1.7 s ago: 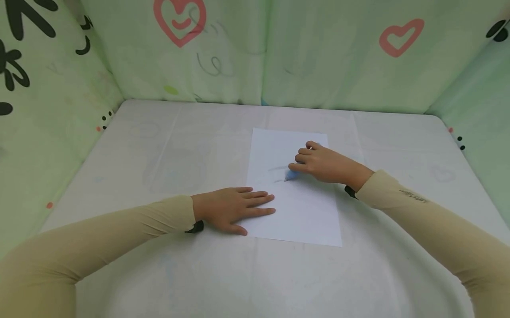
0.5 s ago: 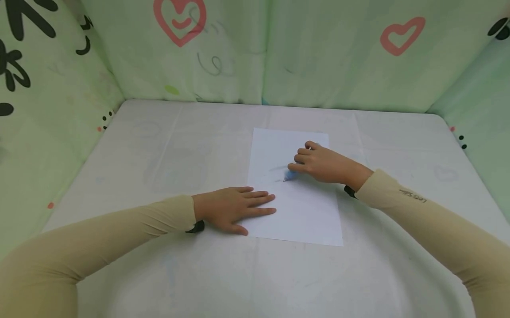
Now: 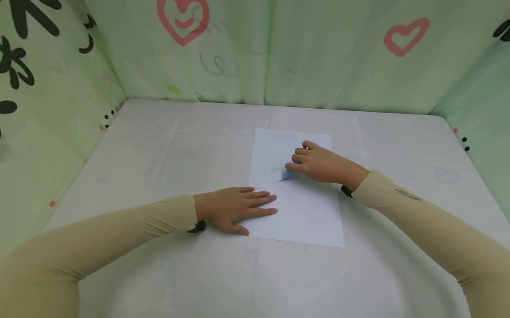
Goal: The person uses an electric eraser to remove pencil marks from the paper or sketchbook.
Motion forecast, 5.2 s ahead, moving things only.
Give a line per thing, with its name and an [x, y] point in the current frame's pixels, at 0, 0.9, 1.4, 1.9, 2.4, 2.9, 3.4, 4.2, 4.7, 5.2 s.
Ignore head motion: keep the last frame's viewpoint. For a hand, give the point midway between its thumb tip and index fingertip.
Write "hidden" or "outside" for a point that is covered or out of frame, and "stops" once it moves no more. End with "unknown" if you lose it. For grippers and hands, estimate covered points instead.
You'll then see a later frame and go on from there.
right hand: [302, 166] [302, 167] [302, 168] [300, 167] [299, 167] [297, 166] [296, 167] [297, 168] [293, 169] [291, 170]

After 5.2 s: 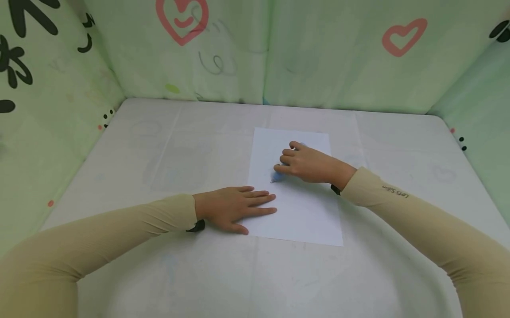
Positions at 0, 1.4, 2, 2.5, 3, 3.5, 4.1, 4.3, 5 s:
blue electric eraser: [278, 176] [284, 174] [285, 171] [330, 148] [329, 158] [323, 159] stops
right hand: [290, 169] [296, 168] [299, 166] [340, 149] [340, 156] [337, 153] [336, 154] stops

